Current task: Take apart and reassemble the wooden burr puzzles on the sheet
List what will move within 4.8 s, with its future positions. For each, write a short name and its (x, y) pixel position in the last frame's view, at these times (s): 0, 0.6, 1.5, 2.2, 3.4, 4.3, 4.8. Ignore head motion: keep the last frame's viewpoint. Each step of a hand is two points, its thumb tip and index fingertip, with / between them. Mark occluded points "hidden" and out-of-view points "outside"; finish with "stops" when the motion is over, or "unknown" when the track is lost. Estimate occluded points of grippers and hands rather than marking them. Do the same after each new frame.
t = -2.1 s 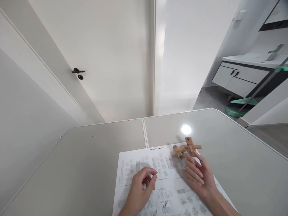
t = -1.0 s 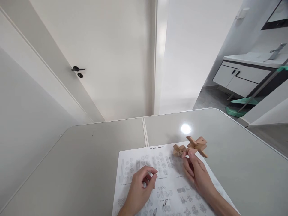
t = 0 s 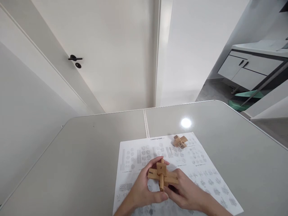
flat notched wooden slat: (161, 169) (160, 170) (161, 166) (163, 163) (165, 161) stops
flat notched wooden slat: (162, 176) (156, 172) (156, 169) (157, 163) (156, 161) stops
flat wooden slat with closed slot: (162, 180) (161, 178) (161, 174) (161, 168) (161, 165) stops
left hand: (169, 201)/(163, 158) (165, 194)/(157, 155) (167, 192)/(158, 153) (166, 187)/(158, 156) (166, 184)/(158, 165) (164, 180)/(157, 165) (165, 180)/(158, 165)
right hand: (164, 189)/(169, 196) (168, 168)/(174, 191) (168, 164)/(170, 185) (169, 164)/(170, 183) (168, 163)/(168, 180) stops

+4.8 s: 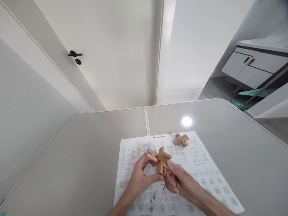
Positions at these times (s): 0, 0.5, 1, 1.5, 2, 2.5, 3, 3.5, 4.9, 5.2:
flat notched wooden slat: (166, 157) (156, 167) (155, 166) (155, 166) (136, 144) (129, 144) (130, 144) (131, 143) (127, 150) (127, 150)
flat notched wooden slat: (156, 157) (159, 153) (160, 153) (160, 152) (161, 151) (160, 152) (159, 156) (155, 160) (158, 168) (160, 168)
flat wooden slat with closed slot: (161, 162) (163, 157) (163, 157) (164, 157) (165, 155) (163, 157) (162, 159) (159, 164) (168, 176) (172, 174)
left hand: (165, 178)/(158, 163) (161, 169)/(155, 168) (159, 167)/(155, 168) (158, 168)/(155, 168) (134, 147)/(134, 148) (128, 145)/(127, 147) (128, 145)/(126, 148) (131, 146)/(132, 148) (151, 159)/(151, 171) (152, 160)/(152, 172)
right hand: (168, 161)/(167, 177) (168, 159)/(171, 178) (169, 159)/(172, 178) (170, 158)/(170, 175) (171, 157)/(167, 170) (170, 158)/(167, 173) (169, 160)/(166, 176) (166, 166)/(163, 182) (171, 175)/(164, 167) (173, 170)/(166, 164)

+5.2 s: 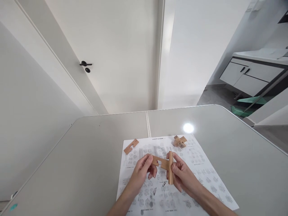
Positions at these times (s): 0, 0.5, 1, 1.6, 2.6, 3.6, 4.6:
flat notched wooden slat: (131, 146) (131, 146) (131, 146) (131, 146) (131, 146) (133, 143) (133, 138)
flat notched wooden slat: (160, 163) (159, 160) (160, 156) (152, 151) (133, 148) (138, 149) (135, 148)
flat wooden slat with closed slot: (171, 168) (175, 167) (164, 170) (158, 161) (136, 162) (137, 162) (130, 154)
left hand: (153, 155)/(153, 167) (149, 153)/(150, 164) (153, 157)/(156, 163) (148, 154)/(150, 157) (131, 153)/(127, 159) (138, 162)/(137, 150) (149, 156)/(152, 153)
right hand: (171, 164)/(166, 161) (175, 159)/(169, 158) (165, 167)/(164, 166) (164, 165)/(165, 163) (162, 167)/(162, 168) (162, 167)/(162, 168) (167, 159)/(165, 163)

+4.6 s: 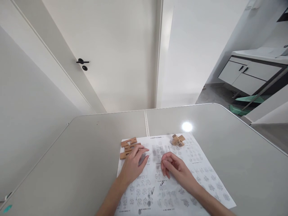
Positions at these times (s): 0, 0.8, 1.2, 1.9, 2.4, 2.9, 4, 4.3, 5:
thick notched wooden block: (178, 140) (176, 138) (176, 139) (172, 142) (155, 164) (154, 167) (155, 170) (155, 170) (158, 172)
thick notched wooden block: (180, 139) (178, 137) (178, 138) (174, 141) (156, 161) (158, 163) (160, 166) stops
thick notched wooden block: (176, 140) (174, 138) (173, 139) (169, 143) (151, 161) (150, 162) (151, 163) (151, 163) (152, 167)
left hand: (147, 156)/(150, 152) (136, 148)/(135, 140) (138, 150)/(139, 143) (150, 164)/(156, 164) (161, 178)/(155, 154) (160, 182)/(155, 156) (163, 185)/(157, 157) (163, 185)/(157, 157) (166, 186)/(156, 158)
right hand: (164, 158)/(163, 163) (179, 144)/(176, 139) (177, 144)/(179, 138) (173, 150)/(173, 148) (163, 167)/(163, 169) (160, 170)/(155, 172) (157, 173)/(161, 178) (157, 173)/(162, 179) (161, 174)/(161, 175)

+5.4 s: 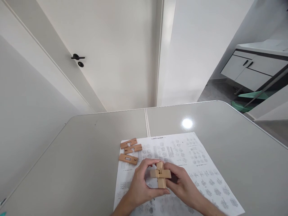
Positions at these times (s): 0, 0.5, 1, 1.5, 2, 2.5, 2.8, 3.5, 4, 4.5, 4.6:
thick notched wooden block: (162, 179) (162, 179) (161, 174) (163, 171) (162, 165) stops
thick notched wooden block: (165, 173) (164, 171) (160, 165) (157, 162) (149, 158) (158, 162) (160, 166) (157, 185) (169, 171) stops
thick notched wooden block: (154, 173) (153, 171) (151, 165) (148, 164) (149, 161) (152, 163) (154, 167) (154, 166) (149, 163) (151, 164) (152, 164)
left hand: (171, 196)/(160, 163) (171, 195)/(160, 164) (156, 169)/(159, 159) (151, 163)/(152, 164) (144, 155)/(149, 154) (152, 161)/(157, 160) (157, 165)/(161, 168) (155, 165)/(158, 169) (152, 161)/(151, 164) (154, 164)/(155, 155) (154, 164)/(155, 155)
right hand: (165, 180)/(166, 181) (160, 180)/(161, 162) (159, 183)/(158, 158) (161, 179)/(160, 157) (163, 172)/(162, 157) (165, 169)/(163, 157) (167, 167)/(164, 165) (162, 191)/(161, 189) (172, 161)/(175, 168) (170, 158)/(175, 167) (169, 159)/(175, 167)

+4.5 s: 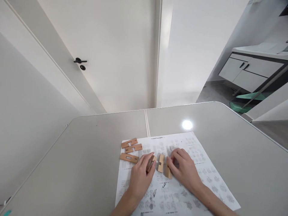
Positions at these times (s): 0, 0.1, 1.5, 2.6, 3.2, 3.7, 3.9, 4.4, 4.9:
thick notched wooden block: (161, 163) (161, 163) (158, 171) (155, 174) (125, 172) stops
thick notched wooden block: (169, 170) (168, 170) (165, 177) (159, 173) (129, 167) stops
thick notched wooden block: (151, 163) (151, 163) (154, 172) (151, 178) (123, 177) stops
left hand: (154, 162)/(155, 154) (154, 162)/(155, 154) (171, 194)/(162, 157) (161, 186)/(158, 163) (129, 171)/(123, 163) (116, 151)/(111, 149) (111, 146)/(110, 149) (113, 148)/(113, 151) (115, 149)/(115, 151)
right hand: (169, 157)/(174, 165) (168, 157)/(174, 165) (166, 162)/(161, 162) (166, 160)/(162, 160) (164, 159)/(161, 162) (165, 161)/(162, 163) (164, 161)/(162, 164) (164, 160)/(162, 163) (165, 158)/(162, 162)

